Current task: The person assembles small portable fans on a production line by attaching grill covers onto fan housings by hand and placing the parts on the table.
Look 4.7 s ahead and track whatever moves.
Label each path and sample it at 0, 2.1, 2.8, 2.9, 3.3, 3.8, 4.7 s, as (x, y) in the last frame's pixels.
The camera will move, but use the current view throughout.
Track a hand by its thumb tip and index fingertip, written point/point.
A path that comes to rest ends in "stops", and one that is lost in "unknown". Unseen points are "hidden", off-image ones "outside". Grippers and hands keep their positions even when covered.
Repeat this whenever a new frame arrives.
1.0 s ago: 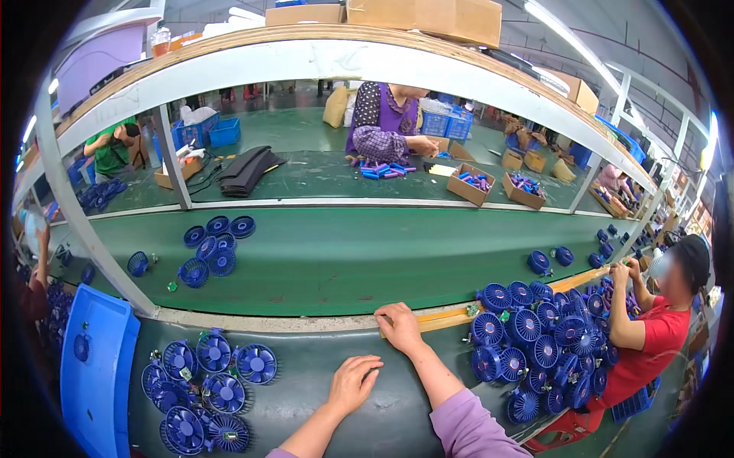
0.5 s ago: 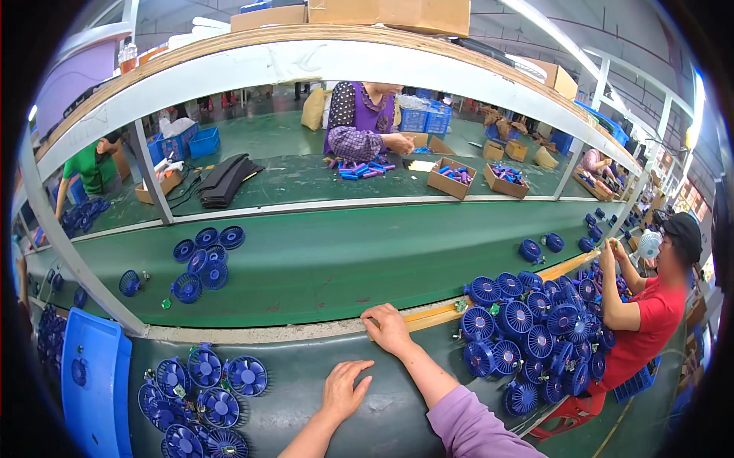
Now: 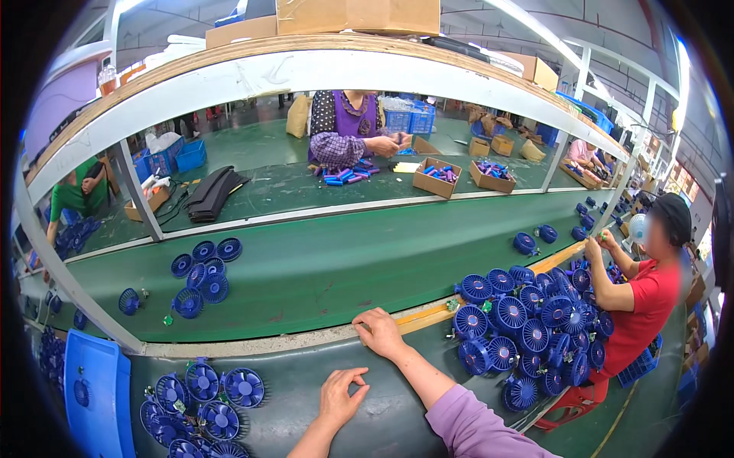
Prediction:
blue fan housing with circuit board: (130, 301) (130, 301) (162, 302) (161, 305) (156, 318) (79, 385) (85, 394)
blue round grill cover: (188, 302) (179, 283) (173, 297) (173, 298) (153, 314) (79, 381) (83, 392)
left hand: (365, 388)/(363, 371) (169, 287)/(164, 283) (163, 302)/(162, 301) (160, 305)/(157, 304) (141, 314)/(136, 305) (76, 382)/(78, 384) (157, 360)/(161, 360)

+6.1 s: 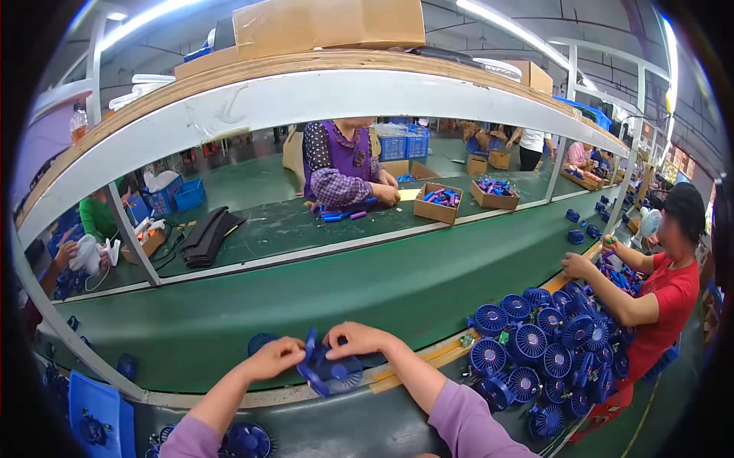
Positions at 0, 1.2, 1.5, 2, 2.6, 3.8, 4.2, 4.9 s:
blue round grill cover: (127, 366) (127, 366) (127, 366) (148, 374) hidden (78, 414) (78, 414) hidden
blue fan housing with circuit board: (249, 442) (249, 442) (249, 442) (249, 442) (249, 442) (249, 450) (234, 452) outside
blue round grill cover: (263, 346) (277, 369) (345, 392) (357, 396) (357, 396) (310, 425) (298, 447) outside
blue round grill cover: (311, 348) (315, 407) stops
blue round grill cover: hidden (316, 370) (363, 394) (370, 405) stops
blue round grill cover: (338, 373) (315, 450) stops
blue round grill cover: (369, 356) (352, 361) (375, 397) (371, 410) stops
blue round grill cover: (326, 362) (363, 447) stops
left hand: (302, 354)/(297, 359) (285, 363)/(283, 347) (313, 388)/(317, 373) (163, 380)/(160, 375) (89, 409)/(76, 396) (257, 425)/(258, 410) (241, 413)/(233, 404) (256, 412)/(288, 400)
right hand: (326, 353)/(337, 348) (330, 363)/(325, 347) (344, 371)/(339, 367) (335, 372)/(331, 367) (361, 359)/(356, 356) (326, 428)/(310, 415) (312, 440)/(296, 411) (288, 455)/(261, 422)

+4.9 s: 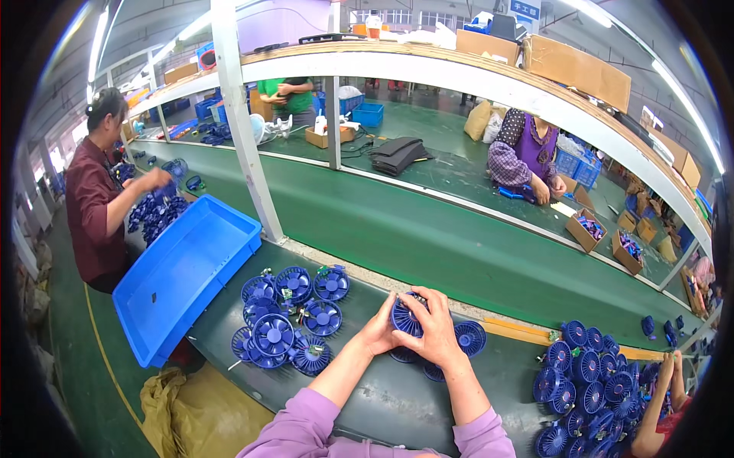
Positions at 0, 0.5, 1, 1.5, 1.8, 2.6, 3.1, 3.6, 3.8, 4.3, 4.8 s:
blue fan housing with circuit board: (404, 316) (401, 301) (398, 309) (413, 300) (501, 283) (593, 303) stops
blue fan housing with circuit board: (331, 284) (331, 284) (331, 284) (331, 284) (345, 290) (384, 306) (437, 307) (452, 308) (464, 304) (475, 305) (468, 301)
blue round grill cover: (409, 315) (407, 299) (405, 308) (418, 298) (502, 281) (593, 301) stops
blue round grill cover: (434, 313) (434, 313) (434, 313) (434, 313) (434, 313) (439, 324) (449, 308) (451, 308) (463, 306) (474, 307) (468, 301)
left hand: (390, 293)/(418, 298) (412, 316)/(398, 285) (386, 288)/(406, 283) (409, 300)/(405, 288) (339, 278)/(340, 265) (365, 290)/(365, 283) (395, 291)/(402, 288) (398, 283)/(413, 282) (405, 289)/(416, 283) (410, 298)/(417, 289) (433, 310)/(430, 295)
right hand: (396, 334)/(403, 297) (419, 310)/(412, 284) (398, 325)/(416, 284) (420, 303)/(429, 278) (460, 295)/(475, 273) (427, 318)/(435, 303) (410, 323)/(428, 311) (412, 329)/(428, 287) (423, 324)/(436, 285) (423, 326)/(435, 287) (439, 301)/(423, 289)

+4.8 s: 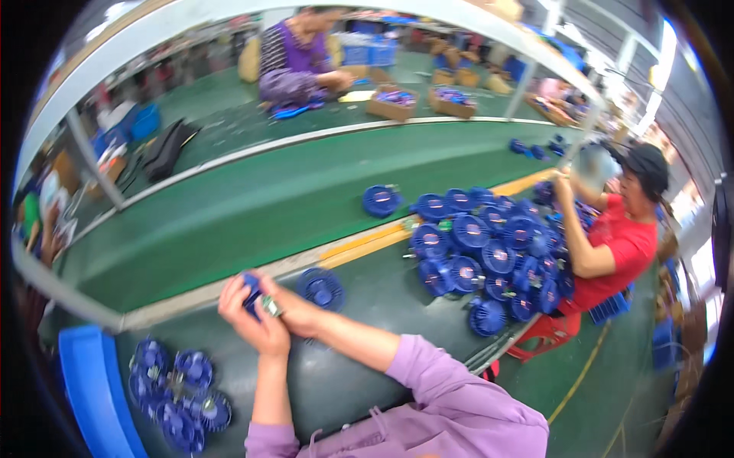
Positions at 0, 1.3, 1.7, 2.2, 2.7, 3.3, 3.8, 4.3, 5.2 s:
blue fan housing with circuit board: (252, 293) (380, 209) stops
blue fan housing with circuit board: (194, 369) (223, 344) (237, 340) (247, 318) (252, 310) (254, 319) (244, 314) (312, 224) (387, 198)
blue fan housing with circuit board: (181, 426) (181, 426) (181, 426) (181, 426) (181, 426) (181, 426) (181, 426) (181, 426) (192, 378)
blue round grill cover: (256, 290) (380, 207) stops
blue round grill cover: (320, 289) (322, 285) (311, 287) (261, 306) (257, 306) (260, 314) (248, 310) (314, 221) (387, 196)
left hand: (259, 296)/(244, 284) (252, 350)/(252, 332) (227, 338)/(218, 325) (219, 315)/(225, 306) (224, 301)/(242, 286) (271, 322)/(243, 310) (249, 317)/(235, 301) (215, 386)/(198, 373) (192, 381)/(170, 360)
right hand: (263, 279)/(244, 274) (320, 317)/(308, 284) (305, 300)/(294, 273) (250, 311)/(251, 269) (251, 316)/(239, 283) (262, 294)/(240, 296) (254, 321)/(241, 289) (311, 250)/(318, 215) (296, 366)/(269, 338)

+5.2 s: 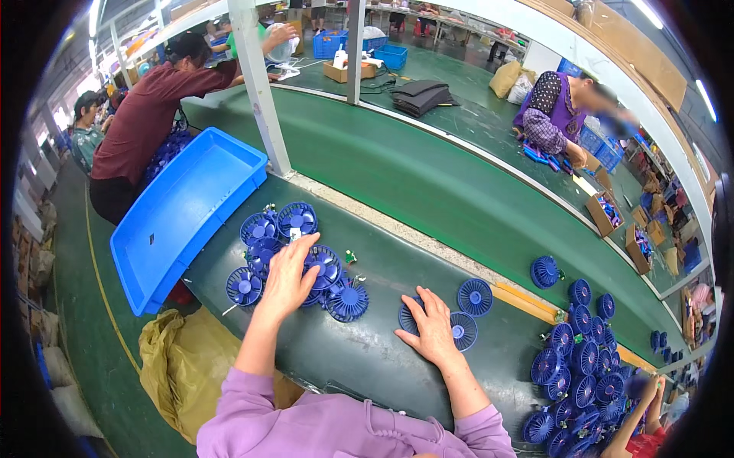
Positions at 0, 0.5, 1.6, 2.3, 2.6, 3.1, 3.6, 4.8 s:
blue fan housing with circuit board: (319, 267) (322, 248) (467, 292) (568, 264) stops
blue fan housing with circuit board: (347, 301) (347, 301) (347, 301) (347, 301) (401, 306) (427, 264) (489, 273) (443, 266)
blue round grill cover: (415, 317) (444, 298) (479, 294) (569, 262) stops
blue round grill cover: (475, 297) (475, 297) (475, 297) (475, 297) (466, 295) (461, 275) (450, 269) (432, 267)
left hand: (313, 268)/(315, 238) (302, 227)/(301, 216) (396, 272)/(401, 251) (353, 312)/(355, 275) (362, 330)/(370, 282) (350, 238)/(377, 226) (435, 285)/(430, 242) (403, 249)/(414, 234)
right hand: (397, 334)/(404, 298) (420, 305)/(417, 276) (411, 295)/(422, 258) (449, 305)/(471, 277) (444, 308)/(463, 282) (467, 267)/(460, 249) (448, 262)/(435, 242) (428, 293)/(441, 245)

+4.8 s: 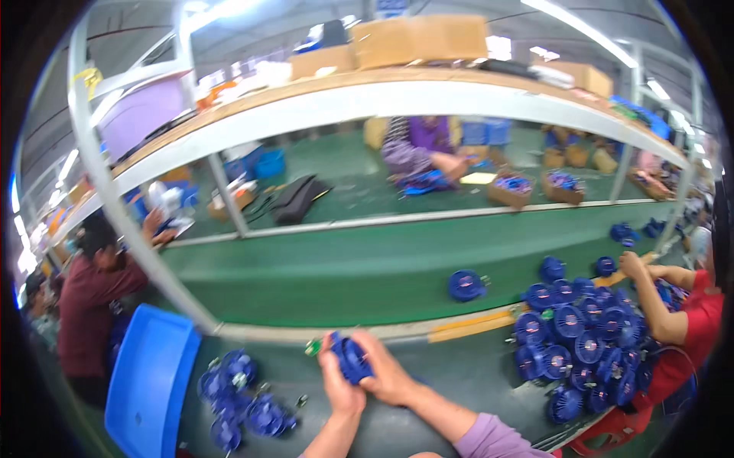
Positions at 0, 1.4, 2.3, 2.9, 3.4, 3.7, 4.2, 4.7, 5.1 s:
blue fan housing with circuit board: (349, 360) (368, 353) (500, 294) stops
blue fan housing with circuit board: (265, 416) (265, 416) (268, 412) (335, 373) (370, 354) (366, 337) (458, 281) (493, 271) (493, 271)
blue round grill cover: (354, 357) (375, 351) (501, 292) stops
blue round grill cover: (415, 392) (415, 392) (401, 395) (376, 362) (377, 351) (373, 333) (460, 279) (495, 268) (495, 268)
left hand: (323, 355)/(329, 336) (359, 357)/(347, 337) (263, 408)/(257, 398) (310, 362)/(313, 356) (346, 349)/(355, 341) (366, 354)/(357, 339) (395, 361)/(391, 343) (396, 357)/(398, 349) outside
right hand: (359, 382)/(355, 334) (368, 368)/(369, 334) (413, 415)/(405, 376) (376, 365)/(372, 340) (368, 369)/(367, 332) (375, 351)/(366, 329) (468, 304)/(477, 298) (452, 320)/(456, 310) (455, 321)/(459, 313)

